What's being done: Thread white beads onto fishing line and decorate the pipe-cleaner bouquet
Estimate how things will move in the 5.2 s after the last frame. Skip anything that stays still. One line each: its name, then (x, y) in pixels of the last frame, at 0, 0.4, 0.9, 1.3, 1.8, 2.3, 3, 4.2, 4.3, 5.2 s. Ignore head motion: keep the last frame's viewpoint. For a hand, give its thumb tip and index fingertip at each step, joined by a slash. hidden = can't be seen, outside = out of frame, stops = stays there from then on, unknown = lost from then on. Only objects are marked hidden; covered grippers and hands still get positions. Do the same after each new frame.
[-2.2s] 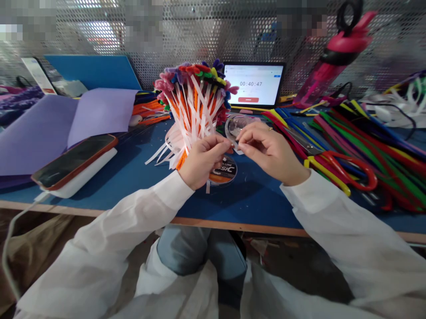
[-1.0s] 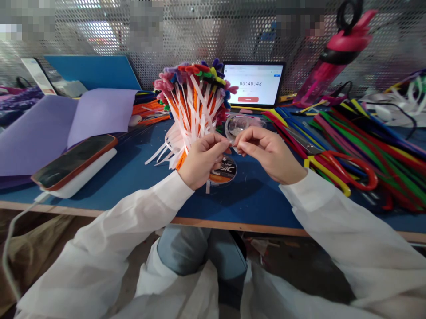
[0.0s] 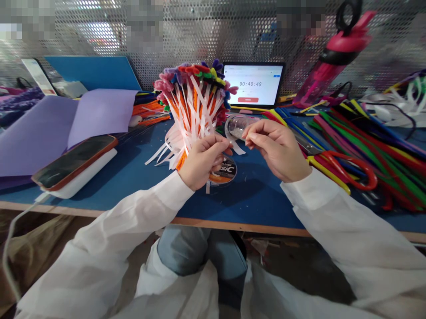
fishing line strung with white beads: (234, 144) (234, 147) (233, 143) (232, 142) (232, 143) (232, 143) (230, 143) (238, 152) stops
left hand: (228, 141)/(229, 146) (229, 138)/(236, 150) (234, 139)/(238, 154) (231, 138)/(238, 153) (230, 141)/(234, 155) (228, 142)/(232, 154) (228, 141)/(231, 153) (238, 152)/(238, 164) (238, 152)/(238, 163) (237, 148)/(239, 157)
right hand: (247, 135)/(250, 140) (246, 137)/(249, 142) (246, 138)/(249, 142) (247, 138)/(251, 141) (250, 135)/(254, 137) (260, 124)/(265, 126) (269, 125)/(270, 126) (243, 150)/(243, 157) (242, 149)/(243, 156) (242, 144)/(243, 151)

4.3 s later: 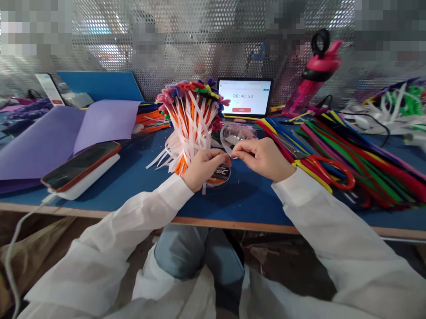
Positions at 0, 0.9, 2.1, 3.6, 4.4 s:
fishing line strung with white beads: (229, 156) (230, 154) (229, 154) (215, 175) (217, 153)
left hand: (229, 156)/(230, 166) (228, 152)/(231, 160) (227, 153)/(230, 162) (230, 148)/(230, 153) (218, 139)/(218, 145)
right hand: (233, 154)/(234, 160) (231, 149)/(233, 155) (249, 131)/(249, 140) (236, 145)/(234, 148) unknown

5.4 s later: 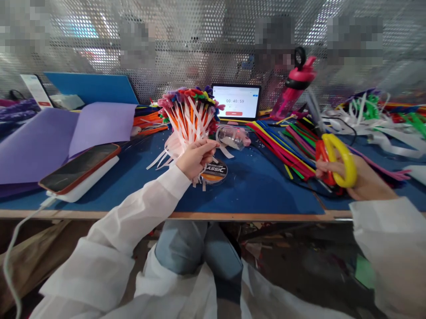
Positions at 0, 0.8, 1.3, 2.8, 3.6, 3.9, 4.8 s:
scissors with red and yellow handles: (328, 149) (272, 187) (265, 177) (238, 157) stops
fishing line strung with white beads: (216, 151) (215, 149) (219, 153) (212, 154) (198, 116) (198, 108) (160, 87)
left hand: (218, 141)/(218, 146) (216, 141)/(217, 145) (221, 147)/(223, 152) (217, 142)/(217, 146) (199, 114)/(196, 119) (198, 106)/(196, 113) (155, 80)/(158, 85)
right hand: (309, 161)/(321, 163) (313, 196)/(253, 196) (289, 177)/(253, 196) (220, 138)/(223, 145) (198, 110)/(200, 119) (199, 100)/(202, 111) (182, 95)/(186, 89)

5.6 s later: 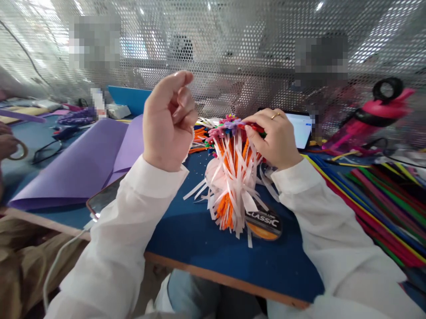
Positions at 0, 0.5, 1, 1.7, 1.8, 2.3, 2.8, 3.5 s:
fishing line strung with white beads: (194, 128) (195, 143) (207, 149) (207, 149) (205, 149) (207, 149) (208, 149) (197, 146)
left hand: (182, 73)/(190, 82) (191, 81)/(190, 88) (210, 99)/(211, 103) (210, 101)/(213, 105) (210, 100)/(214, 105) (215, 101)/(212, 105) (211, 102)/(217, 106) (192, 86)/(196, 90)
right hand: (248, 126)/(240, 124) (277, 122)/(268, 111) (277, 120)/(273, 121) (272, 123)/(270, 128) (270, 126)/(268, 131) (273, 126)/(279, 134) (267, 127)/(269, 129) (236, 186)/(257, 193)

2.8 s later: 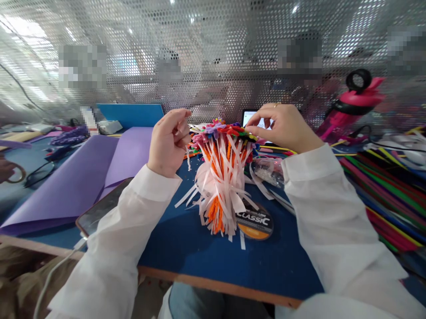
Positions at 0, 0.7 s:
fishing line strung with white beads: (188, 156) (178, 153)
left hand: (185, 112)/(189, 115) (165, 99)/(166, 102)
right hand: (245, 128)/(248, 130) (223, 189)/(246, 194)

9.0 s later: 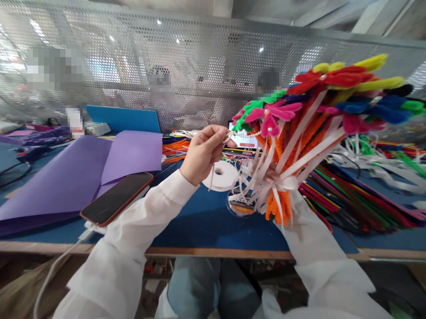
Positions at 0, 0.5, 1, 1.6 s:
pipe-cleaner flower bouquet with white ribbons: hidden hidden (238, 186) (250, 198)
fishing line strung with white beads: (233, 136) (220, 153) (208, 154) (224, 156)
left hand: (227, 127)/(226, 136) (217, 125)/(216, 136) (209, 139)/(206, 146) (221, 149)/(219, 154)

